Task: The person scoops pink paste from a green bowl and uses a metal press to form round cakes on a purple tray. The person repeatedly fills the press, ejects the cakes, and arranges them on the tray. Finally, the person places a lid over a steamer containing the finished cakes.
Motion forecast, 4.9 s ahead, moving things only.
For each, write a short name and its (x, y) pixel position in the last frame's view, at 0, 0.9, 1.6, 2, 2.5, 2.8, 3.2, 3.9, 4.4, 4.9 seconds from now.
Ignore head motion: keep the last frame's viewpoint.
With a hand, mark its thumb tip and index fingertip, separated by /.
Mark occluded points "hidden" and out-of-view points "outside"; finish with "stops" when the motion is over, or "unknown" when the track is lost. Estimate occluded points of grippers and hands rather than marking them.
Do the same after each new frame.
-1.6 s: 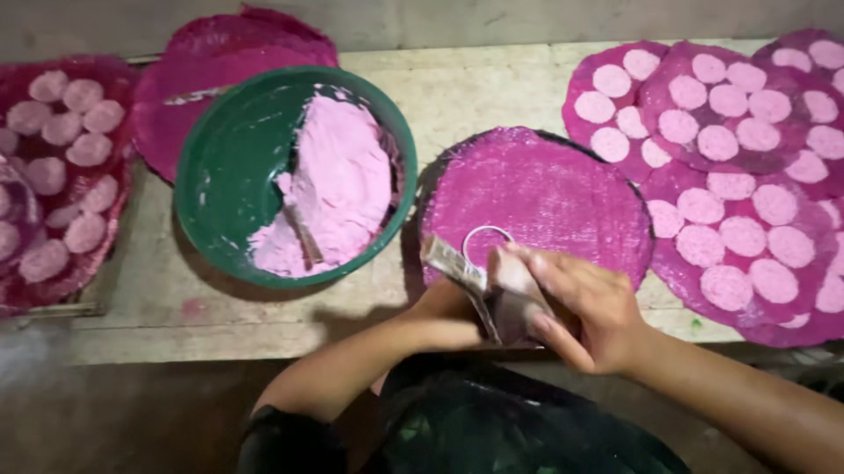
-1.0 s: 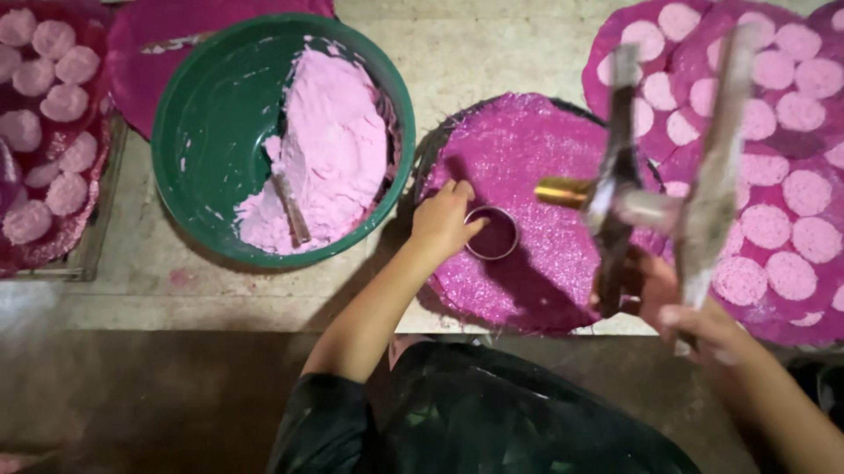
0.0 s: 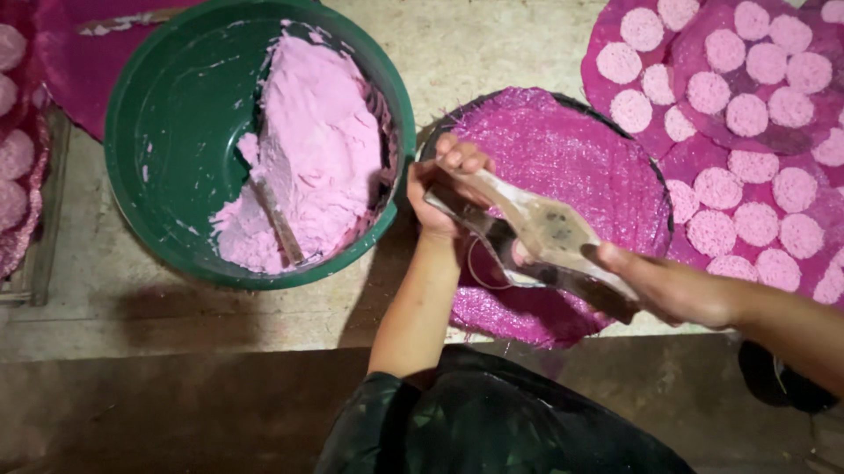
press body with brass barrel: (508, 257) (492, 238) (514, 242) (556, 235) (632, 248) (636, 254) (665, 254) (692, 233) (728, 273) (739, 295)
wooden press plunger: (554, 230) (529, 220) (543, 221) (617, 247) (703, 266) (702, 265) (734, 268) (738, 257) (763, 315) (771, 343)
white ring mold: (492, 262) (492, 262) (492, 262) (492, 262) (508, 269) (492, 202) (491, 206) (491, 206) (491, 206) (494, 215)
round purple lined tray: (545, 215) (545, 215) (545, 215) (545, 215) (545, 215) (545, 215) (529, 219) (495, 223) (541, 224) (546, 231)
left hand: (425, 162)/(440, 151) (408, 138)/(431, 139) (422, 135)/(448, 133) (489, 246)/(494, 183) (498, 296)/(498, 220) (475, 222)/(448, 168) (417, 211)/(408, 181) (393, 257)/(386, 238) (439, 279)/(418, 255) (458, 250)/(460, 224)
right hand: (606, 250)/(591, 268) (562, 246)/(555, 279) (579, 245)/(578, 276) (656, 315)/(589, 271) (693, 331)/(662, 305) (699, 321)/(656, 313) (726, 335)/(659, 276) (726, 306)/(665, 269) (755, 352)/(692, 304) (763, 379)/(704, 319)

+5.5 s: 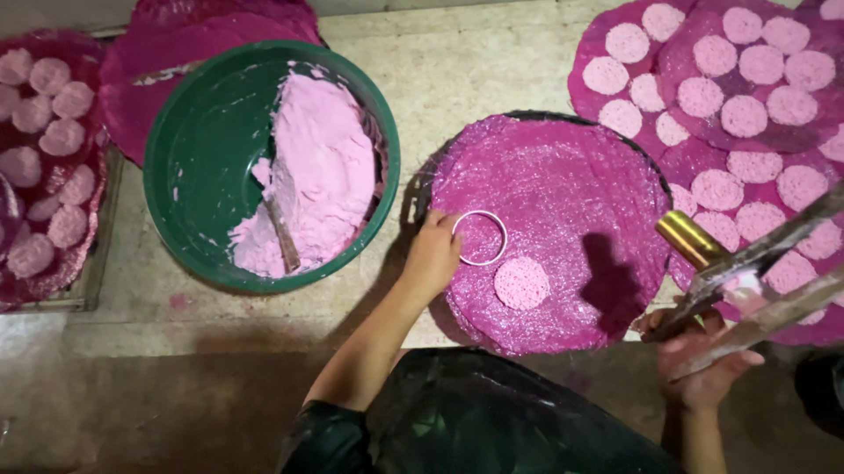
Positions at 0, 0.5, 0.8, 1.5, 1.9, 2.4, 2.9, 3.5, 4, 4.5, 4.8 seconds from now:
press body with brass barrel: (723, 279) (505, 268) (485, 234) (486, 223) (486, 234) (486, 220) (584, 211) (624, 234) (629, 233) (645, 237) (655, 231)
wooden press plunger: (765, 323) (544, 244) (513, 210) (509, 202) (506, 214) (504, 203) (625, 211) (663, 234) (665, 234) (685, 238) (697, 233)
white ring mold: (479, 238) (475, 241) (475, 241) (475, 241) (475, 241) (475, 241) (479, 242) (478, 239) (474, 233) (483, 228) (493, 172)
left hand: (460, 232)/(461, 212) (411, 165)/(476, 143) (385, 152)/(415, 163) (398, 142)/(417, 158) (396, 151)/(416, 165) (396, 145)/(414, 161) (479, 281)/(469, 204) (476, 272)/(476, 210) (488, 259)/(493, 230) (487, 269)/(486, 205) (510, 226)/(499, 142)
right hand: (767, 364)/(693, 307) (589, 264)/(567, 312) (548, 217)/(567, 259) (542, 215)/(560, 221) (538, 220)/(558, 256) (535, 214)/(549, 238) (644, 277)/(588, 257) (673, 292)/(617, 274) (673, 292)/(613, 277) (692, 301)/(639, 277) (695, 300)/(639, 283)

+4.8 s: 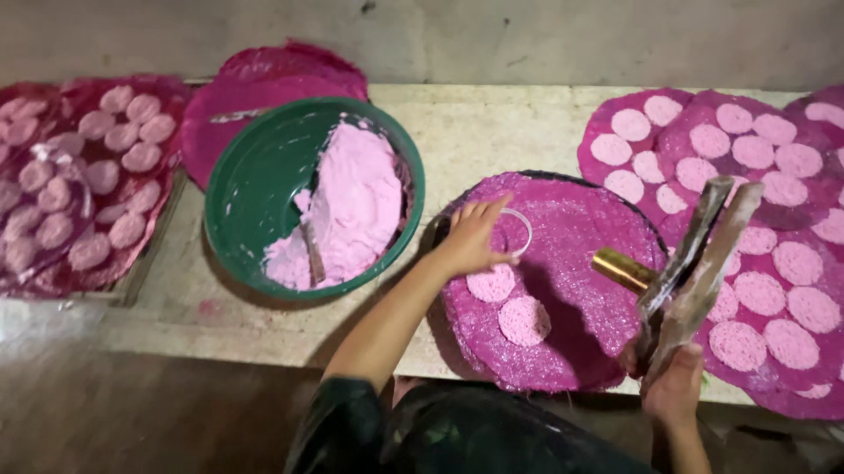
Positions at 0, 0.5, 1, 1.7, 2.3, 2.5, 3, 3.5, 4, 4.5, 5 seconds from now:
press body with brass barrel: (659, 287) (477, 380) (228, 353) (129, 167) (125, 181) (120, 178) (136, 203) (166, 200) (154, 181) stops
wooden press plunger: (699, 290) (514, 396) (218, 355) (153, 95) (141, 113) (133, 108) (150, 137) (175, 133) (165, 116) stops
white ring mold: (508, 233) (516, 199) stops
paste-covered spatula knife: (311, 250) (311, 250) (311, 250) (311, 250) (311, 250) (311, 250) (311, 250) (311, 250) (220, 226) (219, 178) (307, 172)
left hand: (523, 275)/(515, 200) (468, 375)/(483, 357) (214, 339)/(248, 316) (168, 183)/(169, 174) (162, 172)/(155, 156) (154, 170)/(141, 152) (172, 198)/(164, 179) (194, 201)/(190, 189) (180, 179)/(168, 160) (185, 182)/(176, 170) (185, 183)/(178, 180)
right hand: (701, 353)/(647, 338) (537, 386)/(540, 343) (226, 356)/(241, 369) (221, 137)/(220, 72) (248, 157)/(244, 115) (247, 185)/(242, 141) (256, 173)/(258, 138) (288, 161)/(321, 125) (256, 207)/(268, 209) (272, 208)/(278, 198) (333, 194)/(341, 167)

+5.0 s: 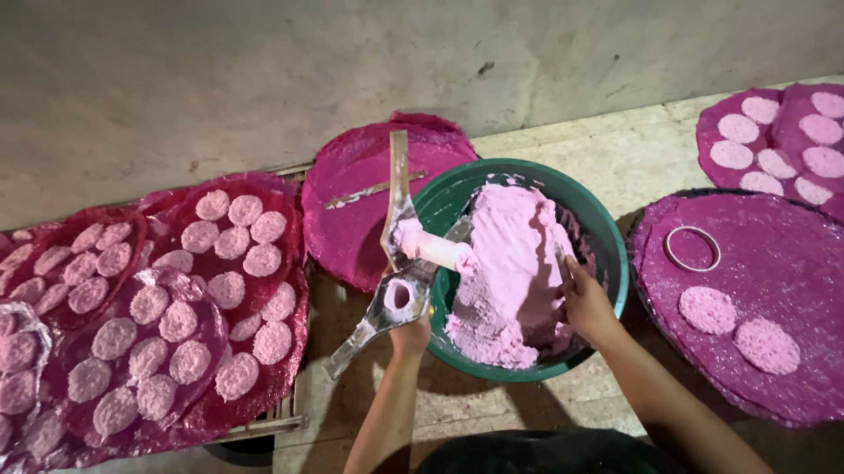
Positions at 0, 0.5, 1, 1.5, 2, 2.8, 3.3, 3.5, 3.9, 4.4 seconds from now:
wooden press plunger: (402, 234) (411, 239) (414, 235) (413, 235) (410, 240) (417, 241) (419, 232) stops
paste-covered spatula knife: (564, 270) (496, 258) (531, 252) (537, 243) (515, 240) (519, 241) (505, 234) (542, 232) (553, 249) (489, 253)
left hand: (424, 293)/(419, 291) (429, 295)/(417, 279) (430, 289)/(418, 277) (430, 288)/(417, 274) (428, 290)/(421, 279) (434, 291)/(426, 280) (433, 283)/(422, 272) (431, 284)/(420, 269) (430, 290)/(423, 276) (429, 286)/(422, 278)
right hand: (566, 287)/(565, 258) (513, 276)/(500, 240) (536, 280)/(535, 247) (547, 270)/(538, 245) (528, 267)/(520, 240) (534, 259)/(532, 249) (518, 234)/(508, 256) (550, 260)/(543, 243) (571, 277)/(561, 252) (513, 287)/(491, 257)

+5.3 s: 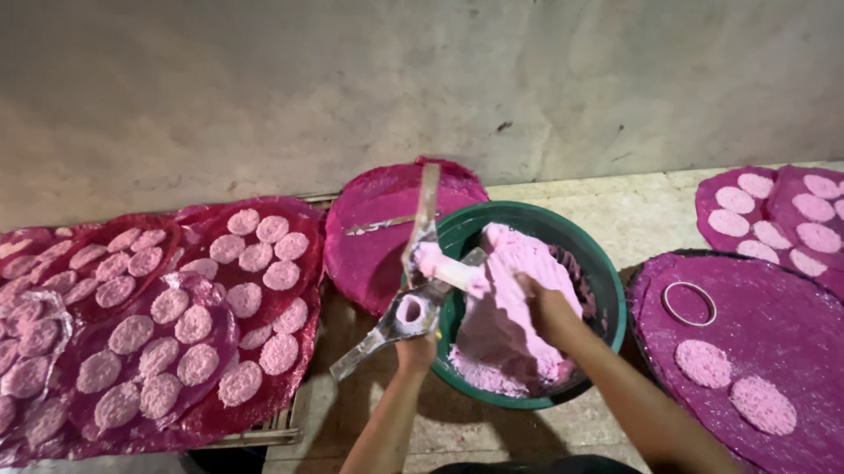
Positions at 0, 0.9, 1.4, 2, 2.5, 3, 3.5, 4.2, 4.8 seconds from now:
press body with brass barrel: (410, 313) (478, 305) (440, 280) (448, 277) (459, 312) (468, 309) (453, 288) (427, 260) (421, 302)
wooden press plunger: (422, 255) (515, 254) (455, 218) (452, 213) (513, 266) (511, 259) (474, 220) (435, 203) (458, 241)
paste-covered spatula knife: (517, 274) (540, 301) (514, 267) (504, 316) (566, 301) (583, 313) (500, 279) (495, 329) (549, 287)
left hand: (433, 306)/(425, 297) (484, 310)/(479, 262) (452, 275)/(441, 254) (454, 287)/(442, 247) (487, 323)/(479, 285) (482, 320)/(480, 291) (467, 281)/(451, 245) (426, 262)/(411, 241) (430, 329)/(437, 302)
right hand: (527, 291)/(517, 274) (602, 313)/(537, 291) (564, 304)/(540, 274) (530, 345)/(515, 314) (530, 329)/(512, 310) (538, 321)/(526, 306) (540, 315)/(514, 282) (530, 356)/(513, 329) (572, 322)/(554, 291)

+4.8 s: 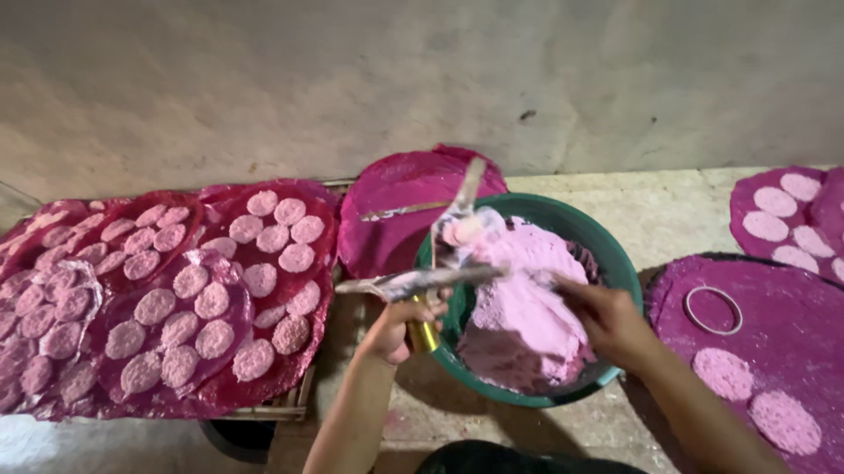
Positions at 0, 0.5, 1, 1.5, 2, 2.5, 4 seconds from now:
press body with brass barrel: (415, 284) (408, 302) (634, 428) outside outside outside outside
wooden press plunger: (456, 226) (451, 239) (775, 356) outside outside outside outside
round purple lined tray: (761, 366) (761, 366) (761, 366) (761, 366) (733, 402) (740, 399) outside
paste-covered spatula knife: (541, 276) (551, 306) (606, 353) (676, 413) stops
left hand: (422, 311)/(432, 287) (424, 331)/(427, 300) (629, 462)/(661, 438) outside (841, 473)/(832, 419) (668, 359)/(658, 350) (831, 378)/outside
right hand: (564, 315)/(549, 282) (574, 328)/(550, 311) (842, 370)/(789, 285) outside outside outside outside

